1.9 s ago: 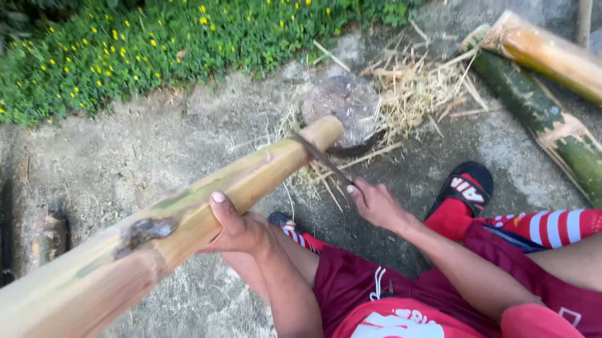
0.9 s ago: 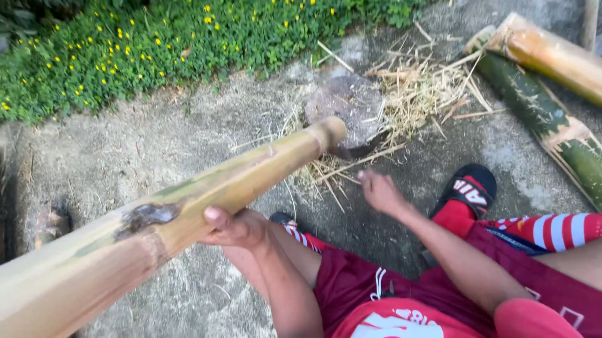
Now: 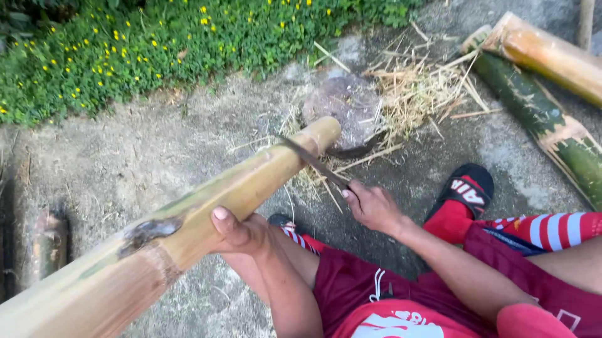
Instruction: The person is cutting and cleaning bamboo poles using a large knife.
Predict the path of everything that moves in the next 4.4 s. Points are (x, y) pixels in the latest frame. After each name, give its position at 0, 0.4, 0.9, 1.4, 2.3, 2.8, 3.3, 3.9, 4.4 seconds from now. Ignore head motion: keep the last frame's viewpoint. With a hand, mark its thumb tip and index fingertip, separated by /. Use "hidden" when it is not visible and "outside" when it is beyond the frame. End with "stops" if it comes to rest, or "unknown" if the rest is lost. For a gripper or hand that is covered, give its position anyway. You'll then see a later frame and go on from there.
large knife: (316, 164) (337, 150) (326, 158) (339, 146) (338, 157) (328, 162) (317, 163) (316, 157) (343, 148)
left hand: (220, 212)/(162, 223) (220, 209)/(163, 216) (215, 214)/(157, 229) (215, 210)/(162, 225) (213, 207)/(170, 215) (216, 202)/(173, 219) (210, 211)/(169, 222) (212, 228)/(176, 219) (214, 229)/(172, 214)
right hand: (346, 192)/(352, 190) (360, 178)/(362, 187) (353, 186)/(356, 186) (361, 175)/(362, 183) (358, 182)/(361, 192) (349, 185)/(353, 190) (346, 188)/(351, 188) (345, 182)/(349, 184) (363, 177)/(363, 182)

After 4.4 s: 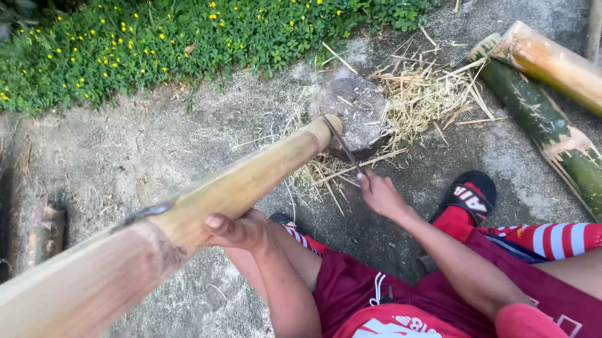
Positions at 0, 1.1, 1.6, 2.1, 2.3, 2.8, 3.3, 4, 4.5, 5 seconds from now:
long peeled bamboo pole: (181, 218) (181, 222) (178, 220) (179, 222) (178, 227) (174, 228) (175, 225) (177, 220) (175, 225) (177, 214)
large knife: (344, 146) (323, 166) (329, 151) (339, 145) (313, 163) (335, 157) (335, 153) (319, 160) (332, 152) (341, 149)
left hand: (217, 224)/(174, 208) (212, 219)/(170, 217) (210, 219)/(169, 216) (214, 219)/(171, 222) (211, 223)/(170, 221) (209, 220)/(171, 218) (209, 223)/(181, 213) (198, 217)/(176, 209) (202, 223)/(172, 218) (206, 216)/(171, 215)
right hand: (363, 176)/(364, 181) (348, 188)/(354, 192) (353, 177)/(358, 181) (357, 171)/(358, 173) (347, 189)/(351, 185) (358, 186)/(362, 189) (356, 181)/(358, 188) (344, 192)/(346, 185) (355, 181)/(359, 185) (358, 184)/(365, 181)

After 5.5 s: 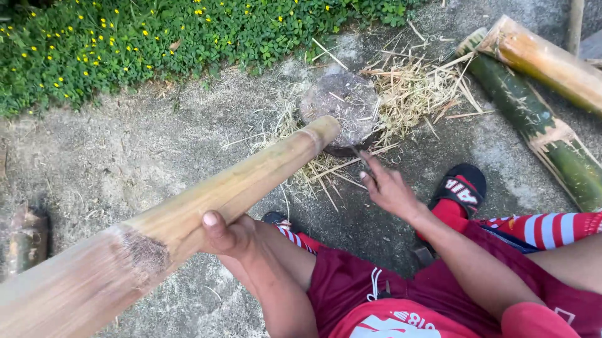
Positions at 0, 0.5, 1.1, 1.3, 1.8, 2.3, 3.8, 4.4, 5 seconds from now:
large knife: (356, 150) (307, 165) (311, 163) (321, 158) (327, 145) (324, 158) (325, 155) (314, 158) (316, 156)
left hand: (208, 215)/(153, 212) (210, 213)/(161, 208) (216, 206)/(163, 210) (213, 204)/(161, 209) (215, 202)/(167, 210) (209, 202)/(157, 215) (203, 200)/(166, 208) (207, 201)/(166, 215) (207, 193)/(166, 209)
right hand: (363, 176)/(363, 151) (345, 200)/(348, 183) (349, 196)/(351, 179) (346, 194)/(349, 185) (357, 183)/(358, 172) (348, 187)/(350, 176) (348, 182)/(347, 169) (341, 191)/(343, 174) (342, 188)/(343, 171)

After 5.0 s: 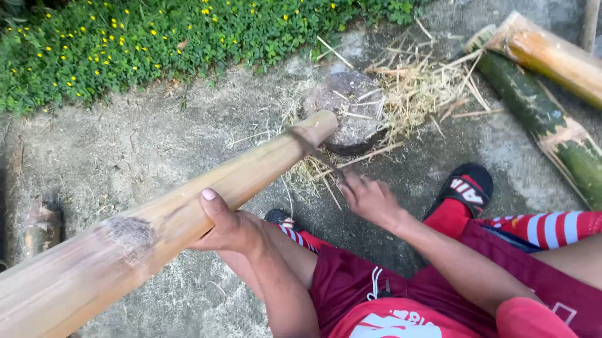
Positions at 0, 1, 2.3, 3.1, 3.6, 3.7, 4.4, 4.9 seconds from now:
large knife: (318, 155) (307, 162) (354, 142) (332, 146) (293, 166) (312, 146) (297, 155) (330, 145)
left hand: (207, 194)/(169, 210) (203, 193)/(163, 217) (203, 193)/(163, 218) (206, 198)/(163, 223) (196, 211)/(157, 230) stops
right hand: (344, 187)/(345, 169) (342, 191)/(342, 173) (367, 172)/(370, 170) (352, 186)/(352, 159) (338, 205)/(328, 182) (346, 190)/(340, 163) (336, 198)/(326, 174) (350, 184)/(349, 159)

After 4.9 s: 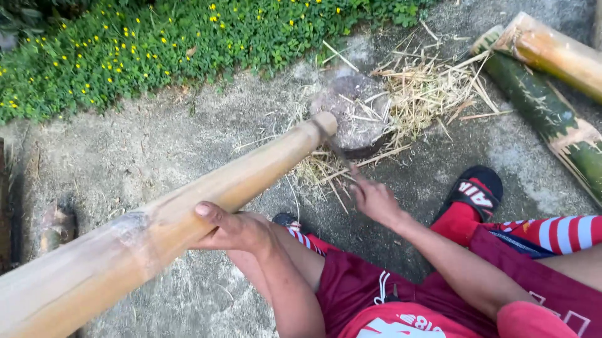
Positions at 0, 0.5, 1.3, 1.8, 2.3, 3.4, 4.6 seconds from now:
long peeled bamboo pole: (174, 221) (177, 226) (181, 218) (186, 220) (189, 225) (186, 220) (184, 213)
large knife: (335, 148) (300, 164) (308, 158) (311, 157) (349, 142) (329, 143) (341, 139)
left hand: (204, 210)/(167, 227) (212, 208)/(169, 233) (186, 226)/(166, 212) (212, 201)/(180, 205) (221, 200)/(182, 205) (220, 192)/(190, 198) (230, 194)/(191, 207)
right hand: (355, 187)/(354, 162) (340, 198)/(334, 178) (345, 202)/(338, 174) (345, 197)/(341, 170) (369, 185)/(366, 161) (355, 181)/(352, 155) (364, 182)/(364, 156)

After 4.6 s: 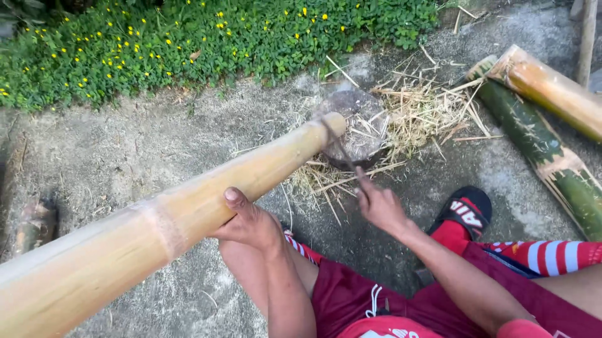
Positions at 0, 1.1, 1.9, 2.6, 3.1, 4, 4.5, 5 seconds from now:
long peeled bamboo pole: (182, 211) (184, 211) (179, 218) (177, 211) (212, 86) (293, 21) (276, 22) (257, 69)
large knife: (340, 147) (312, 161) (335, 152) (362, 146) (378, 153) (369, 152) stops
left hand: (232, 194)/(188, 205) (229, 194)/(185, 217) (229, 191)/(184, 212) (224, 185)/(183, 209) (281, 108)/(187, 93) (362, 120)/(324, 100) (339, 69)/(271, 40) unknown
right hand: (361, 192)/(362, 166) (347, 203)/(344, 179) (358, 195)/(353, 168) (373, 183)/(376, 159) (386, 188)/(387, 174) (380, 187)/(376, 180) stops

